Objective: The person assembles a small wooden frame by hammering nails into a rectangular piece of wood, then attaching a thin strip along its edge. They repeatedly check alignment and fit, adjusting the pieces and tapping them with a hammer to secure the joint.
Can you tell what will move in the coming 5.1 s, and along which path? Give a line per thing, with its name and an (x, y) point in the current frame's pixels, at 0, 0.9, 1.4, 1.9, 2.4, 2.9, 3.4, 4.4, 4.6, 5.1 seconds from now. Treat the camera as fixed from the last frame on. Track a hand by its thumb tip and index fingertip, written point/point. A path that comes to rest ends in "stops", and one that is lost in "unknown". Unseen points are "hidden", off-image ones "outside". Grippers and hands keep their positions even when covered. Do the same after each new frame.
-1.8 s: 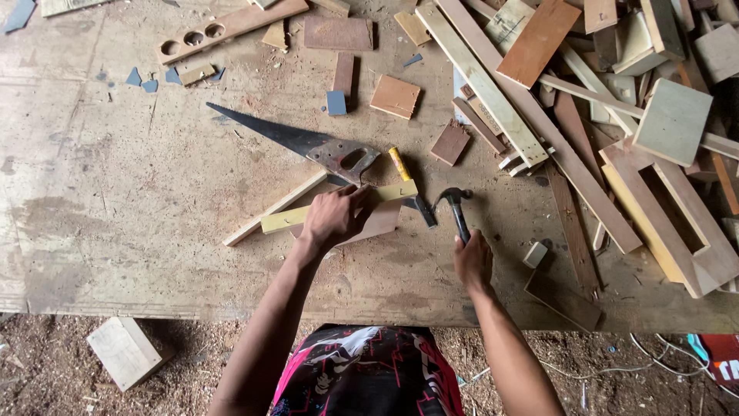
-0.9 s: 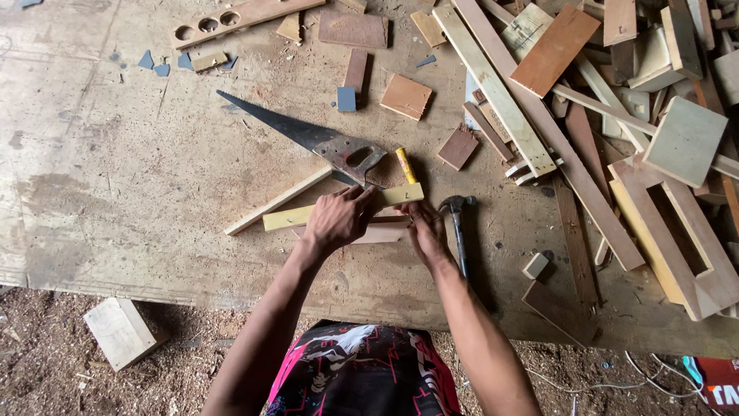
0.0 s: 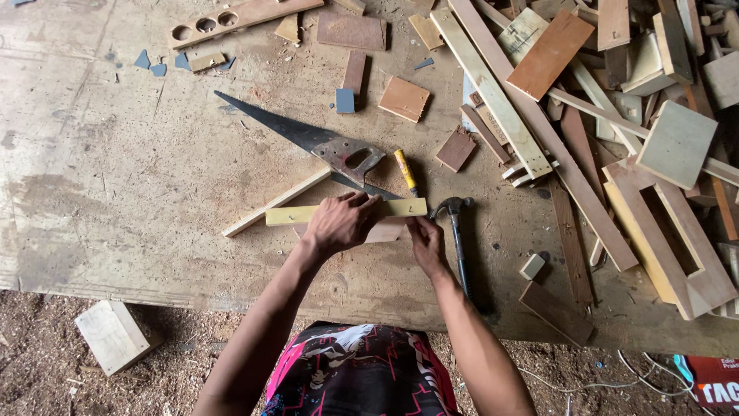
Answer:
thin yellowish wooden strip with nails: (346, 211) (347, 213) (346, 215) (347, 217) (345, 225) stops
left hand: (367, 217)/(378, 189) (370, 219)/(376, 193) (366, 219)/(377, 192) (378, 224)/(378, 205) (377, 234)/(382, 204) stops
right hand: (409, 229)/(412, 219) (411, 225)/(407, 224) (409, 228)/(406, 223) (417, 221)/(421, 199) (413, 237)/(414, 214) (415, 235)/(412, 216) (412, 233)/(416, 210) stops

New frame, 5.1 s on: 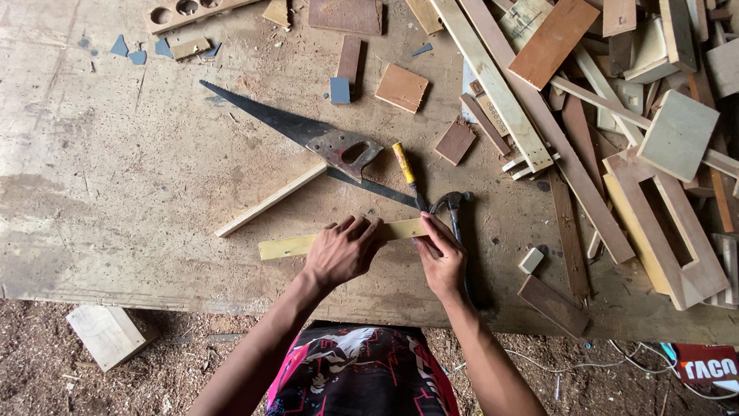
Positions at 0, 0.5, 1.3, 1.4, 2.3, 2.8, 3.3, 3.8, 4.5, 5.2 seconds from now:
claw hammer with black handle: (457, 233) (457, 233) (472, 227) (482, 227) (512, 277) (503, 279) (504, 280) (502, 289) (495, 295) (583, 335)
thin yellowish wooden strip with nails: (343, 239) (345, 239) (347, 236) (345, 237) (346, 234) (346, 231) (346, 230) (346, 226) stops
right hand: (416, 239)/(422, 217) (417, 242)/(424, 221) (462, 232)/(463, 235) (470, 230)/(470, 234) (489, 269)/(484, 261) (483, 268)/(479, 266) (478, 265)/(474, 259) (478, 270)/(475, 266) (469, 270)/(469, 272) (511, 280)/(502, 271)

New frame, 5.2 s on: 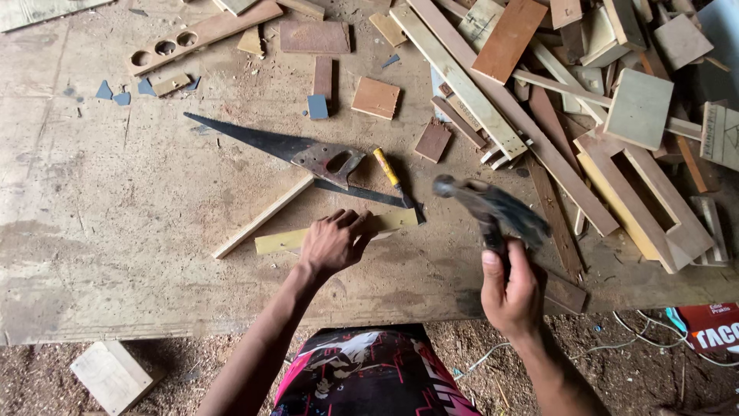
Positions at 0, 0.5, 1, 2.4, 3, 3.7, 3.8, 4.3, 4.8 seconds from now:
claw hammer with black handle: (494, 237) (502, 230) (493, 237) (449, 242) (459, 245) (496, 239) (473, 249) (487, 243) (481, 239)
thin yellowish wooden strip with nails: (336, 231) (335, 229) (336, 230) (334, 229) (337, 229) (337, 225) (337, 228) (337, 227) (330, 214)
rectangular pinkish plywood panel: (379, 236) (379, 235) (380, 234) (378, 236) (380, 237) (377, 235) (378, 238) (377, 238) (362, 235)
left hand: (368, 236)/(368, 210) (370, 232)/(367, 210) (370, 236)/(368, 209) (365, 231)/(373, 201) (372, 236)/(369, 205) (366, 232)/(366, 208) (375, 232)/(375, 202) (368, 233)/(370, 202) (352, 225)/(350, 199)
right hand: (490, 258)/(483, 254) (494, 252)/(487, 252) (488, 257)/(483, 254) (449, 252)/(450, 255) (461, 263)/(461, 263) (489, 262)/(483, 254) (461, 256)/(461, 247) (477, 262)/(473, 252) (475, 255)/(472, 263)

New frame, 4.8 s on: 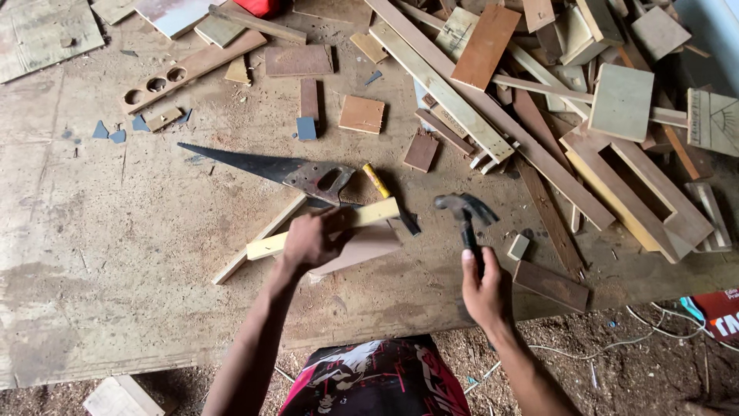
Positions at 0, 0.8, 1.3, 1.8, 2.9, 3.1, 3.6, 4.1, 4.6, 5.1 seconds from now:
claw hammer with black handle: (471, 243) (462, 254) (444, 256) (432, 257) (412, 223) (410, 225) (419, 228) (424, 222) stops
thin yellowish wooden strip with nails: (323, 229) (315, 226) (307, 217) (310, 220) (323, 209) (333, 216) (340, 218) (344, 213) stops
rectangular pinkish plywood panel: (356, 247) (348, 260) (338, 252) (333, 255) (333, 244) (339, 254) (345, 253) (349, 240) stops
left hand: (345, 238)/(342, 214) (332, 231)/(338, 207) (343, 219)/(328, 200) (279, 256)/(279, 260) (285, 240)/(291, 230) (290, 239)/(298, 234) (294, 242)/(261, 220) (297, 232)/(282, 212) (277, 221)/(291, 215) (282, 223)/(295, 224)
right hand: (467, 259)/(465, 266) (451, 253)/(451, 262) (434, 256)/(437, 266) (421, 254)/(427, 266) (390, 223)/(404, 219) (385, 228)/(397, 228) (395, 229)/(404, 230) (402, 221)/(409, 218) (403, 220)/(409, 217) (405, 224)/(412, 227)

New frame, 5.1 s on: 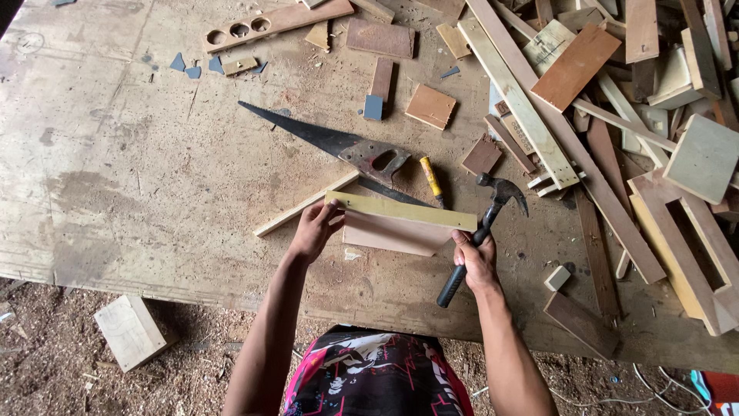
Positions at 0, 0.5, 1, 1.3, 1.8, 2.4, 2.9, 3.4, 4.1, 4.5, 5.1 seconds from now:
claw hammer with black handle: (477, 237) (484, 240) (478, 221) (396, 229) (385, 227) (384, 229) (397, 209) stops
thin yellowish wooden strip with nails: (401, 211) (400, 217) (399, 216) (396, 216) (400, 217) (402, 218) (387, 210) stops
rectangular pinkish plywood panel: (396, 233) (395, 235) (391, 233) (371, 230) (367, 233) (367, 234) (371, 235) (371, 231) stops
left hand: (332, 203)/(344, 207) (334, 208)/(344, 212) (330, 207)/(341, 212) (327, 206)/(338, 213) (327, 205)/(340, 210) (330, 207)/(341, 213) (345, 217)/(348, 211) (336, 210)/(331, 186) stops
right hand: (455, 235)/(460, 239) (460, 242)/(468, 237) (477, 233)/(476, 240) (396, 239)/(402, 243) (385, 241)/(389, 237) (383, 239)/(386, 234) (391, 216)/(398, 220) (395, 221)/(407, 202) stops

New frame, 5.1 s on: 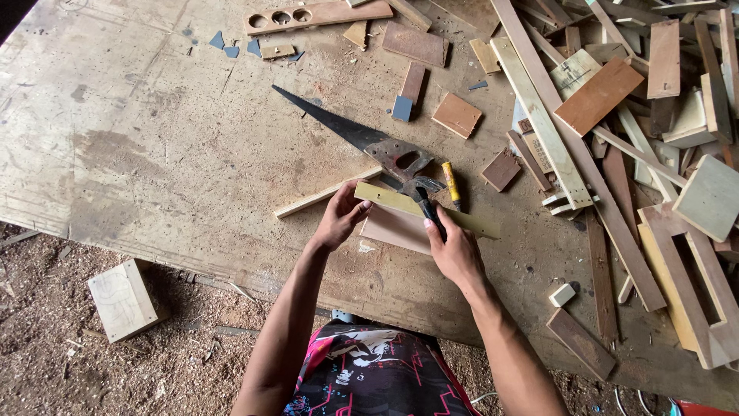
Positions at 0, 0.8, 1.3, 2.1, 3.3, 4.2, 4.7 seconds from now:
claw hammer with black handle: (430, 213) (430, 215) (427, 213) (438, 203) (431, 211) (446, 207) (438, 209)
left hand: (367, 204)/(368, 185) (360, 191)/(369, 194) (364, 193)/(372, 207) stops

